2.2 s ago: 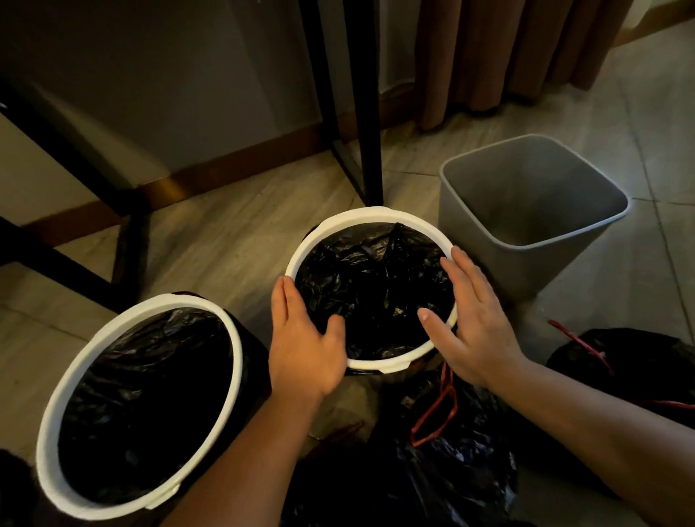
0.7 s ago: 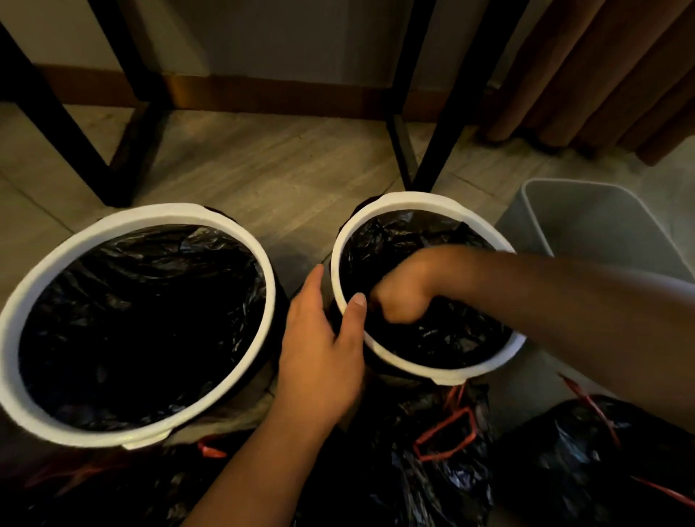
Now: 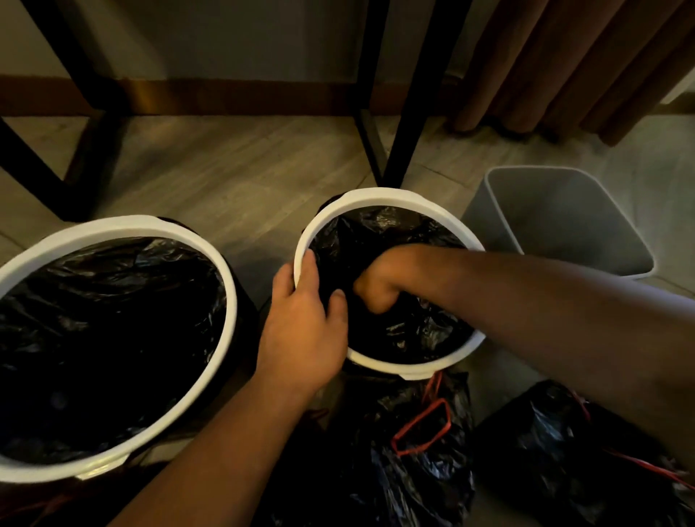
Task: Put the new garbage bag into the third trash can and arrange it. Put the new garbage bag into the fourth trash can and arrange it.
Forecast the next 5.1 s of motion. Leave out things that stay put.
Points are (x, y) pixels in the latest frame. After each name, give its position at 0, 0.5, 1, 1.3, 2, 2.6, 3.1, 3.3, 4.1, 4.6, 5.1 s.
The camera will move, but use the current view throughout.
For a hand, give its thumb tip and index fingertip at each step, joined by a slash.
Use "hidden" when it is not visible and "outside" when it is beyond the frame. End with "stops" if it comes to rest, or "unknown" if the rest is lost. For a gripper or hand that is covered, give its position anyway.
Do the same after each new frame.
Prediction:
new black drawstring garbage bag: hidden hidden hidden outside outside outside (350, 155) (352, 177) (662, 214) outside outside
black bin liner: (391, 285) (388, 279) (391, 259) hidden hidden (390, 270) stops
left hand: (337, 285)/(312, 246) (317, 242)/(308, 225) (323, 251)/(315, 222) (340, 54)/outside outside outside (293, 132)/(390, 118) (326, 191)/(354, 193) (656, 153)/(653, 163) outside outside
right hand: (374, 304)/(381, 305) (392, 357)/(408, 365) (369, 333)/(387, 339) (404, 76)/(397, 91) outside outside (437, 113)/(428, 166) (441, 102)/(432, 109) (661, 210)/(674, 199) outside outside

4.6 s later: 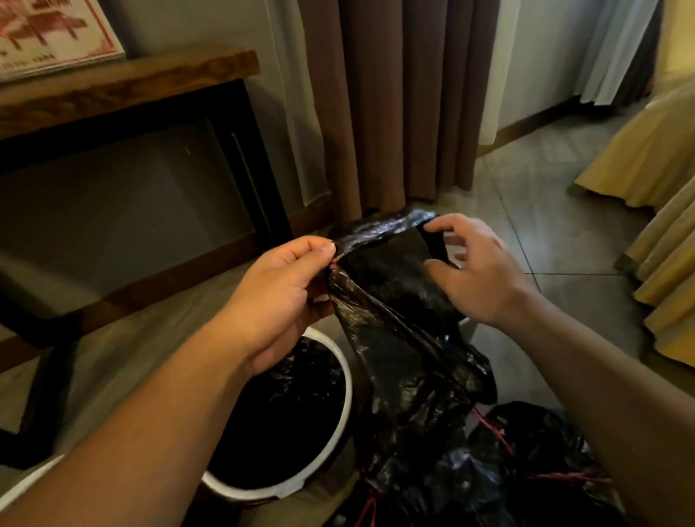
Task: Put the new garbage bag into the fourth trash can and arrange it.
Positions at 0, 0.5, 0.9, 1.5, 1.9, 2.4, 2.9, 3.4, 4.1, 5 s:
new black drawstring garbage bag: (402, 337) (391, 352) (401, 326) (409, 297) (478, 322) (508, 251) (516, 237) (466, 240) (452, 258) (474, 272)
left hand: (334, 247)/(347, 258) (347, 287)/(358, 247) (307, 280)/(313, 265) (309, 234)/(294, 204) (355, 315)/(371, 321) (403, 245)/(406, 206) (423, 266)/(452, 248) (369, 281)/(366, 236) (356, 282)/(347, 258) (380, 293)/(370, 278)
right hand: (420, 270)/(421, 240) (465, 236)/(441, 242) (513, 242)/(504, 250) (544, 241)/(533, 238) (592, 227)/(587, 230) (585, 210)/(576, 177) (575, 206)/(576, 164) (558, 195)/(549, 191) (541, 211)/(550, 209) (557, 249)/(563, 241)

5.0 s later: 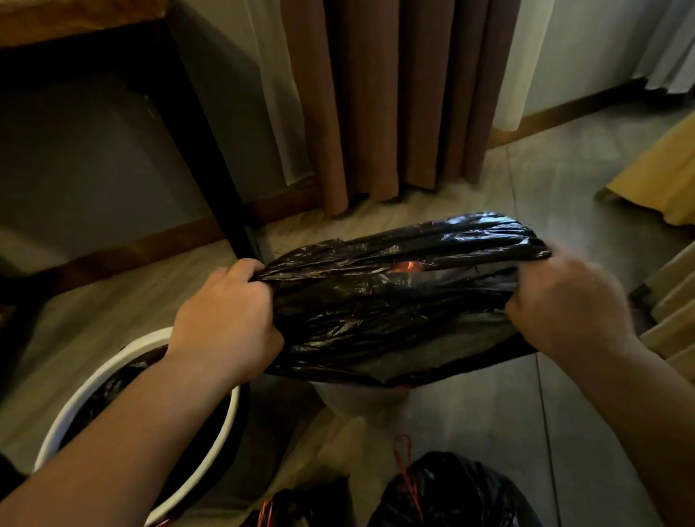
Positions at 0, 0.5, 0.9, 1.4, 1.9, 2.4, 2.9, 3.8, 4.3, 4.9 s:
new black drawstring garbage bag: (396, 304) (387, 297) (382, 310) (376, 315) (384, 310) (377, 310) (361, 292) (363, 324) (355, 306) (355, 296)
left hand: (274, 315)/(271, 294) (270, 305)/(283, 294) (280, 328)/(270, 306) (278, 318)/(264, 313) (274, 330)/(293, 309) (274, 332)/(278, 298) (287, 325)/(272, 269) (333, 326)/(341, 313) (316, 334)/(309, 270) (304, 320)/(302, 293)
right hand: (515, 287)/(525, 277) (493, 297)/(491, 287) (493, 299)/(492, 290) (477, 286)/(486, 290) (489, 309)/(498, 298) (485, 305)/(478, 293) (443, 270)/(435, 245) (393, 302)/(374, 299) (373, 278)/(379, 276) (407, 261)/(397, 265)

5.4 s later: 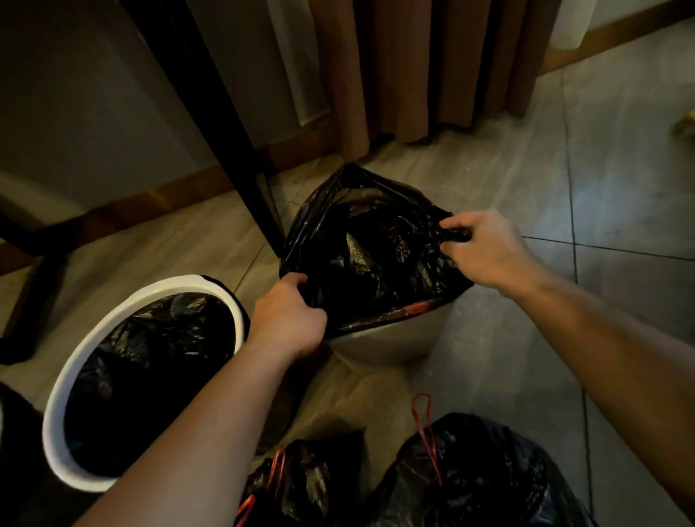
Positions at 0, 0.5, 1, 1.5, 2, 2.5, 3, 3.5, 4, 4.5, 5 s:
new black drawstring garbage bag: (371, 252) (380, 276) (383, 285) (380, 292) (385, 285) (388, 288) (387, 296) (388, 302) (387, 294) (395, 306) (402, 313)
gray square trash can: (380, 304) (380, 304) (380, 304) (380, 304) (380, 304) (380, 304) (380, 304) (380, 304) (380, 304) (394, 321) (403, 328)
left hand: (315, 311)/(304, 269) (320, 341)/(303, 312) (319, 382)/(307, 359) (312, 365)/(295, 331) (298, 275)/(301, 262) (315, 273)/(318, 250) (321, 258)/(336, 251) (327, 254)/(338, 250) (297, 239)/(308, 237) (305, 255)/(318, 242) (323, 270)/(334, 263)
right hand: (440, 243)/(441, 223) (474, 265)/(477, 231) (498, 306)/(484, 302) (498, 307)/(492, 303) (451, 241)/(445, 227) (431, 234)/(437, 231) (407, 226)/(403, 224) (402, 221)/(401, 218) (411, 208)/(412, 205) (429, 218)/(424, 214) (432, 238)/(424, 244)

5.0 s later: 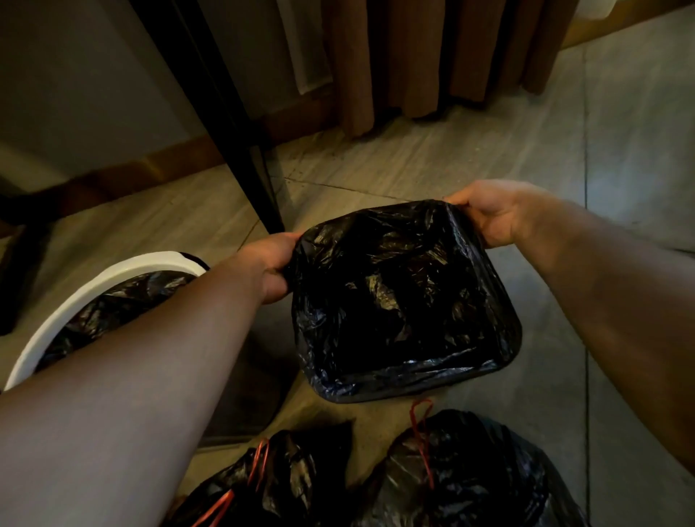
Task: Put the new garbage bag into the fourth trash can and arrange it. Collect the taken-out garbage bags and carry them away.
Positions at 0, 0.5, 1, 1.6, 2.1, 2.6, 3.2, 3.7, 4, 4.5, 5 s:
new black drawstring garbage bag: (400, 301) (400, 301) (401, 299) (399, 303) (376, 278) (402, 307) (389, 312) (365, 279) (363, 282) (362, 274) (362, 274)
gray square trash can: (400, 321) (399, 325) (401, 328) (399, 334) (376, 333) (386, 334) (389, 336) (364, 312) (364, 313) (364, 290) (364, 290)
round full black garbage bag with red drawstring: (467, 474) (467, 474) (467, 474) (467, 474) (467, 474) (467, 474) (467, 474) (467, 474) (467, 474) (467, 474) outside
left hand: (315, 251)/(327, 244) (295, 305)/(301, 303) (289, 310)/(302, 324) (313, 328)/(310, 327) (307, 340)/(307, 326) (302, 338)/(296, 326) (299, 336)/(297, 319) (283, 318)/(266, 305) (290, 338)/(283, 328) (337, 411)/(346, 411) (413, 433)/(412, 437)
right hand: (436, 220)/(427, 226) (474, 243)/(462, 256) (490, 266)/(479, 261) (554, 291)/(545, 274) unknown

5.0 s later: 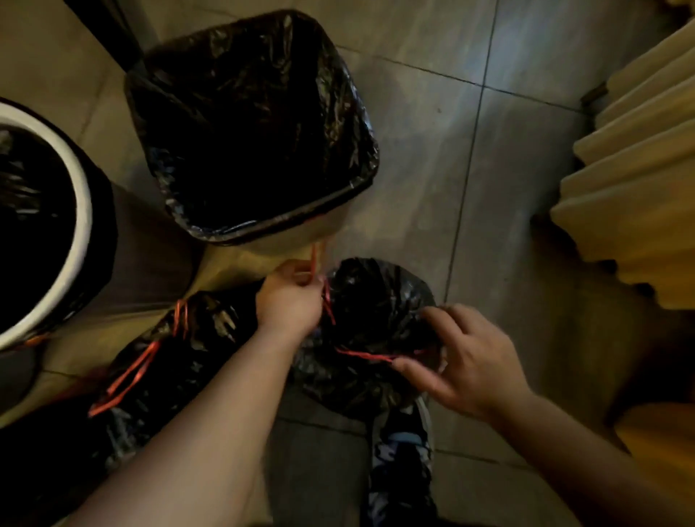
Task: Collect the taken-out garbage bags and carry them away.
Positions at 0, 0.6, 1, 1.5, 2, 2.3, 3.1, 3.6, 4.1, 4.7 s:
round full black garbage bag with red drawstring: (367, 335) (375, 335) (376, 334) (388, 326) (406, 329) (363, 300) (222, 374) (270, 351) (274, 355) (302, 333)
small full black garbage bag with red drawstring: (179, 364) (179, 364) (179, 364) (179, 364) (179, 364) (179, 364) (179, 364) (166, 376) outside (66, 439)
left hand: (320, 275)/(319, 277) (300, 331)/(318, 352) (255, 372)/(280, 393) (219, 376)/(255, 389) (261, 334)/(341, 370) (308, 293)/(435, 305) (23, 499)/(44, 483) (119, 416)/(116, 392) outside outside
right hand: (402, 361)/(422, 321) (453, 384)/(458, 399) (521, 384)/(526, 408) (610, 324)/(578, 370) (591, 292)/(625, 285) (465, 289)/(442, 273) (91, 490)/(18, 490) (223, 423)/(180, 422) (197, 420)/(176, 410) (89, 363)/(157, 363)

